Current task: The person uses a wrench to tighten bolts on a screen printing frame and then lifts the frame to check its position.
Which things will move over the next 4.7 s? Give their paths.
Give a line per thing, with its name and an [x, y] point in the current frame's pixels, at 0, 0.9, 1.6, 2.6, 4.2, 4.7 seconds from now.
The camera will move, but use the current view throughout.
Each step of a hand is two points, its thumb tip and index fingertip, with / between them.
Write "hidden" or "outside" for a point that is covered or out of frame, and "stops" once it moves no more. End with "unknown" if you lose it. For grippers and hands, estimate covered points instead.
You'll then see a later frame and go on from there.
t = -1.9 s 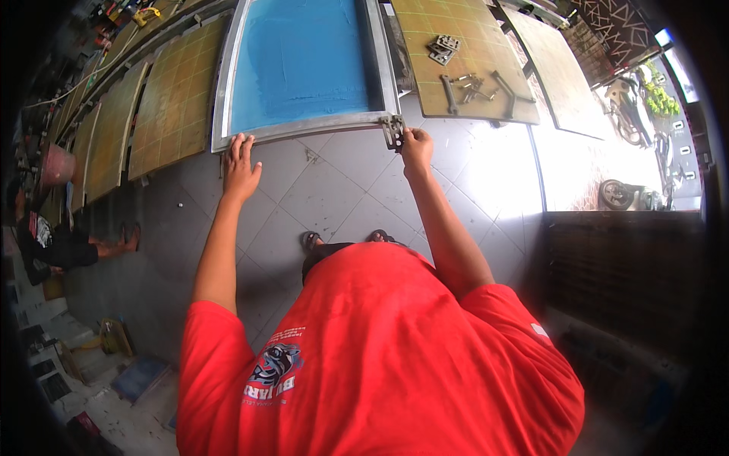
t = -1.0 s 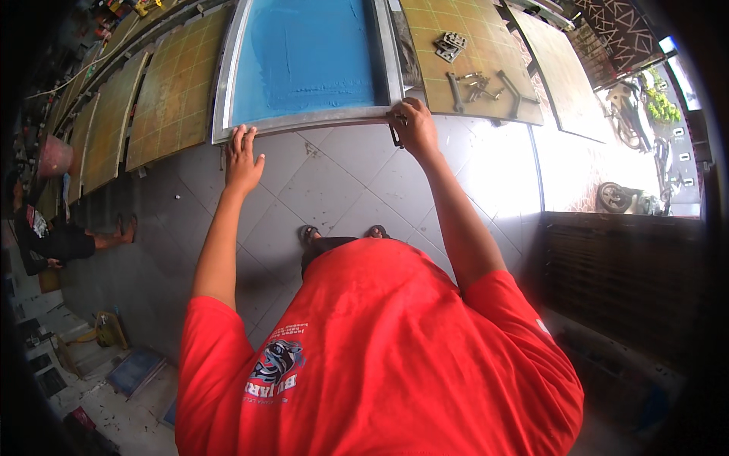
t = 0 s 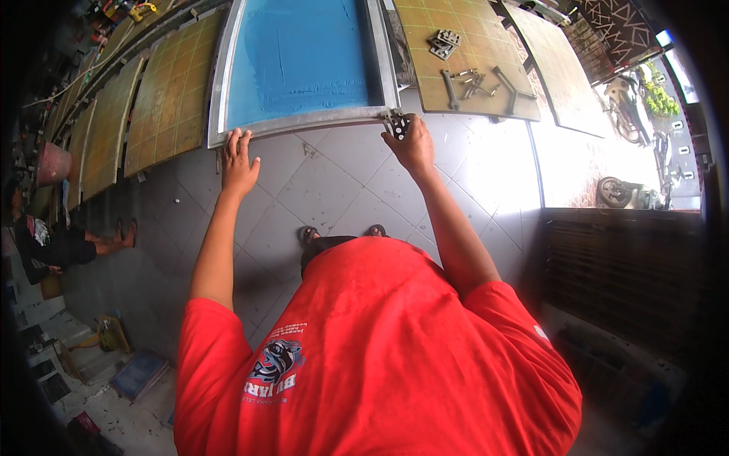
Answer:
slotted metal bracket: [398, 125] [393, 128] [394, 127] [395, 121] [402, 121] [414, 88]
right hand: [386, 136]/[408, 122] [398, 121]/[399, 124] [393, 117]/[413, 108] [381, 127]/[403, 116] [410, 115]/[409, 112] [422, 81]/[415, 82]

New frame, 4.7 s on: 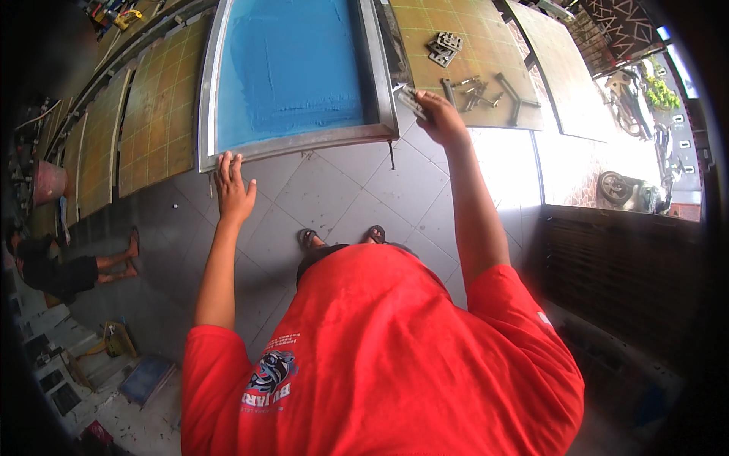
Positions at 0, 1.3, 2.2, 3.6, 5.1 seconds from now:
slotted metal bracket: [411, 103] [449, 43] stops
open-end wrench: [449, 92] [449, 92] [443, 98] [451, 149] [412, 147]
left hand: [252, 180]/[239, 155] [257, 181]/[239, 156] [289, 283]/[281, 277] [290, 264]/[288, 263] [200, 181]/[192, 174]
right hand: [420, 95]/[413, 95] [439, 117]/[451, 115] [444, 113]/[459, 110] [438, 152]/[440, 157] [430, 150]/[419, 151]

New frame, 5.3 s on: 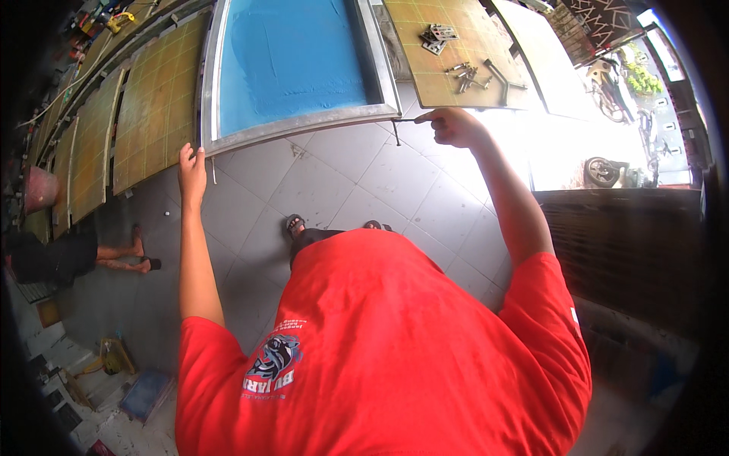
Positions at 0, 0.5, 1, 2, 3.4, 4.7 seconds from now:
open-end wrench: [412, 120] [429, 121] [423, 124] [415, 121] [408, 144] [419, 146]
left hand: [200, 148]/[189, 142] [219, 128]/[216, 132] [218, 127]/[227, 134] [226, 129]/[232, 137] [219, 123]/[233, 127] [214, 120]/[222, 126]
right hand: [428, 122]/[419, 123] [457, 131]/[437, 122] [428, 128]/[431, 130] [421, 122]/[423, 129] [396, 157]/[396, 155] [420, 145]/[407, 147]

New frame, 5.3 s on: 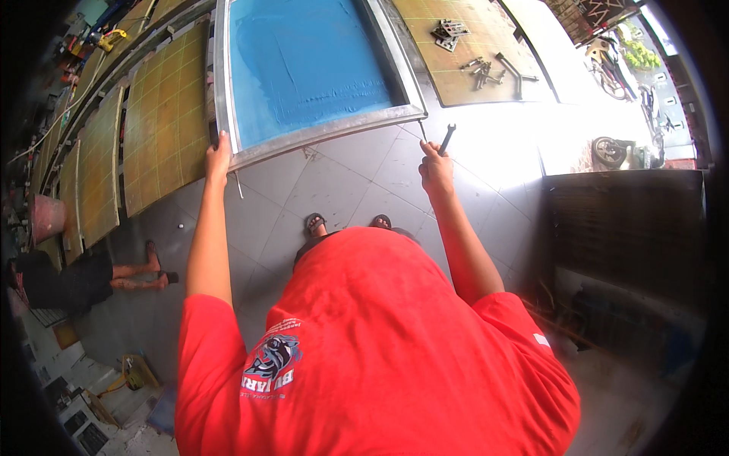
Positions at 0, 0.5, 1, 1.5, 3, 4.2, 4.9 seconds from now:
open-end wrench: [445, 141] [457, 133] [267, 168] [244, 166] [259, 154] [276, 153] [209, 218]
left hand: [222, 131]/[224, 143] [228, 180]/[217, 179] [225, 175]/[219, 158] [212, 166]/[215, 156] [250, 171]/[246, 150] [292, 147]/[283, 162] [218, 208]/[217, 214]
right hand: [429, 139]/[424, 144] [449, 141]/[446, 145] [280, 162]/[283, 159] [256, 159]/[259, 157] [270, 158]/[266, 147] [325, 109]/[336, 99] [272, 182]/[266, 192]

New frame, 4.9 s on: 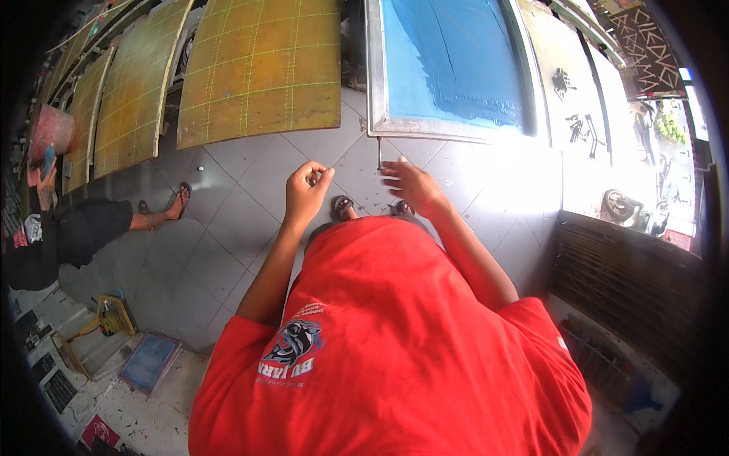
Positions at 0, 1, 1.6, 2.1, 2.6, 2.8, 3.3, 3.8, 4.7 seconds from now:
open-end wrench: [313, 178] [291, 204] [288, 210] stops
left hand: [331, 170]/[324, 176] [306, 195]/[302, 203] [302, 201]/[298, 208] stops
right hand: [401, 160]/[384, 167] [379, 155]/[372, 157] [375, 150]/[369, 155] [377, 152]/[371, 156] [379, 153]/[371, 157] [378, 153]/[370, 157] [374, 151]/[366, 155] [376, 153]/[369, 156] [370, 155]/[368, 158]

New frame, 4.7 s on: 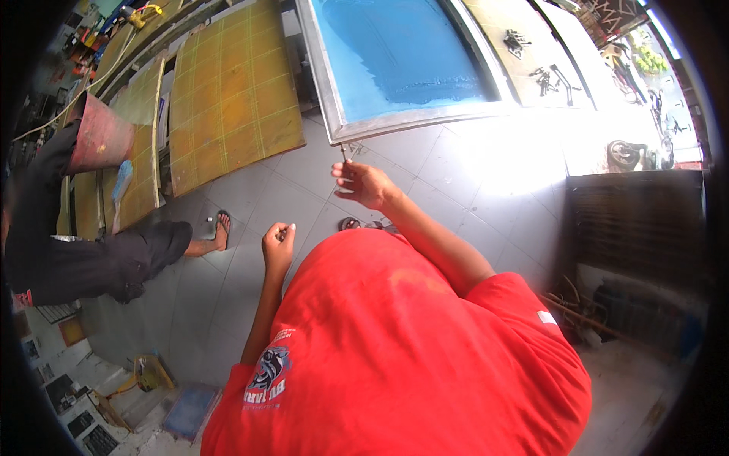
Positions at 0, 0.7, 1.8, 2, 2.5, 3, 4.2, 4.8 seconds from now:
open-end wrench: [281, 235] [326, 213] [284, 270] [289, 242] [338, 186] [421, 149] [532, 74] [532, 74]
Y-shaped socket wrench: [568, 85] [568, 85] [568, 85] [568, 85] [568, 85] [568, 85] [576, 105] [516, 175]
left hand: [292, 225]/[289, 233] [314, 176]/[328, 178] [289, 261]/[290, 268] [300, 234]/[297, 239] [355, 178]/[352, 190] [419, 107]/[419, 110] [534, 108]/[529, 109] [511, 156]/[514, 163]
right hand: [342, 163]/[341, 168] [376, 193]/[369, 193] [344, 174]/[339, 180] [361, 168]/[353, 178] [517, 140]/[502, 141] [497, 140]/[488, 142] [580, 123]/[576, 120] [528, 186]/[521, 183]

